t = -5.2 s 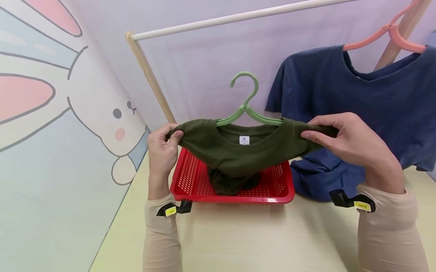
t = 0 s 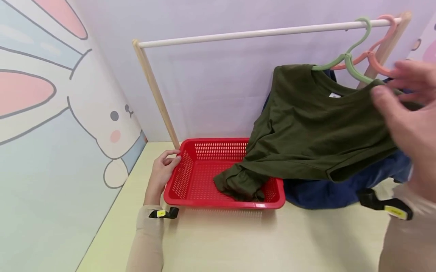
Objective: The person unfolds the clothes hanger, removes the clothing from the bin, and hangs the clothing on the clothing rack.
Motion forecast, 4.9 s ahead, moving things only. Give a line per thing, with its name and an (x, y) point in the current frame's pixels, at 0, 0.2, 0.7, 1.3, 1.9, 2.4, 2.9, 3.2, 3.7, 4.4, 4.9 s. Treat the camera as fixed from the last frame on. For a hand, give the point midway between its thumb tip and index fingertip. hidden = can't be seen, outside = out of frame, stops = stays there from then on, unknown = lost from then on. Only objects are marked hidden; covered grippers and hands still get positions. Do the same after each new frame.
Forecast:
right hand: (387, 74) (311, 110) (270, 143) (272, 153) (274, 159) (287, 147) (316, 136) (325, 134) (322, 128) (308, 129) (281, 138)

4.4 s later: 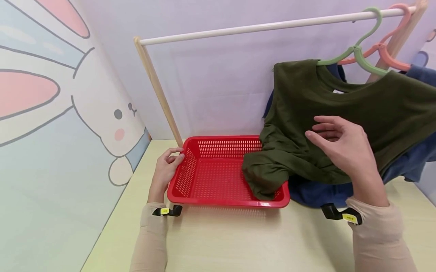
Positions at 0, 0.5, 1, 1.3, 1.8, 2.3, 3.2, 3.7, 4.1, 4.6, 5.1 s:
olive green T-shirt: (334, 127) (334, 127) (334, 127) (333, 122) (333, 123) (335, 119) (335, 116) (339, 116) (340, 117) (336, 125) (336, 125)
right hand: (314, 127) (286, 136) (278, 148) (277, 152) (281, 154) (301, 131) (331, 119) (345, 115) (349, 114) (345, 111) (341, 112)

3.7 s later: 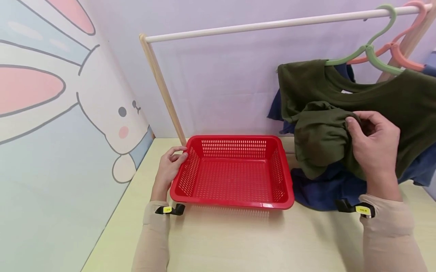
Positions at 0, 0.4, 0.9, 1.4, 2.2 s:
olive green T-shirt: (347, 117) (349, 118) (344, 127) stops

